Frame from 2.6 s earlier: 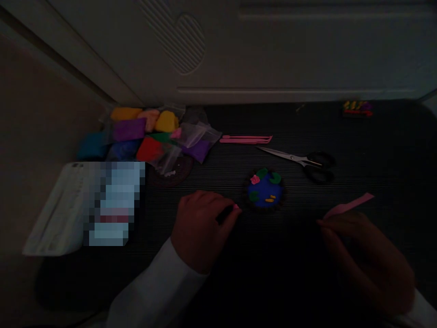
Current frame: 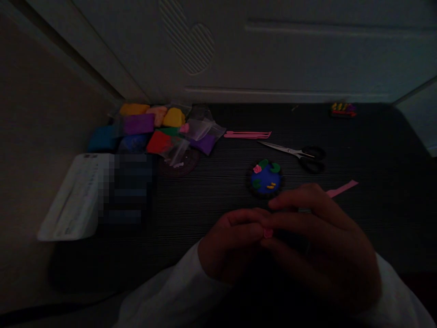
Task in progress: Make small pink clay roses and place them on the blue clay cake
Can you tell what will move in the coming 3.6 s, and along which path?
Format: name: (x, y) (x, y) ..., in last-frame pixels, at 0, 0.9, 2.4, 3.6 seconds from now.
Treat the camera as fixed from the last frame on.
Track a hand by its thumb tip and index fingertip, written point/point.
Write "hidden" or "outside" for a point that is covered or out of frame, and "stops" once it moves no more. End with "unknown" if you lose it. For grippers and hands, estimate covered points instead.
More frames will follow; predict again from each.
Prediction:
small pink clay rose: (268, 233) (253, 215) (144, 251) (145, 216)
left hand: (263, 230)/(267, 229) (251, 217)/(252, 213) (142, 250)/(145, 254) (142, 217)/(142, 222)
right hand: (270, 238)/(265, 226) (323, 179)/(317, 170) (169, 193)/(136, 182) (247, 134)/(249, 135)

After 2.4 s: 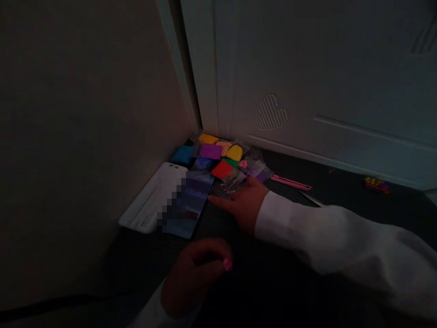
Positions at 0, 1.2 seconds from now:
small pink clay rose: (227, 264) (237, 234)
left hand: (228, 262)/(229, 267) (236, 234)/(234, 238)
right hand: (235, 216)/(212, 199) (293, 181)/(291, 181)

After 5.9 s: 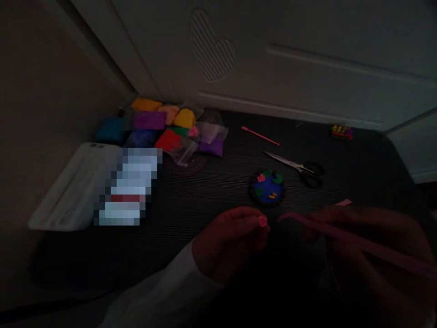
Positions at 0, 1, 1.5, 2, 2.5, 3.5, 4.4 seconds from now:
small pink clay rose: (262, 220) (264, 212) (266, 213) (269, 202) (258, 183) stops
pink curved tweezers: (355, 240) (334, 225) (323, 218) (330, 195) (298, 170) (293, 172) (292, 173)
left hand: (259, 219)/(262, 220) (264, 213)/(265, 209) (267, 214)/(267, 214) (258, 207)/(262, 207) (250, 204)/(253, 208) stops

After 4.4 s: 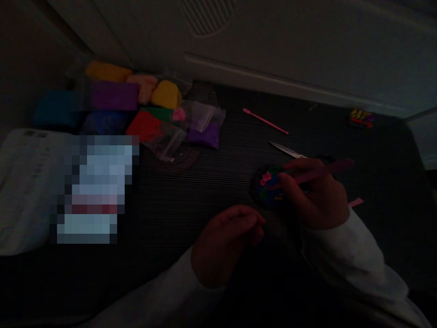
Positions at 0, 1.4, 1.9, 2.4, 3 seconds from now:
right hand: (282, 179)/(286, 167) (284, 172)/(287, 165) (285, 173)/(286, 164) (285, 171)/(285, 164) (288, 169)/(288, 163)

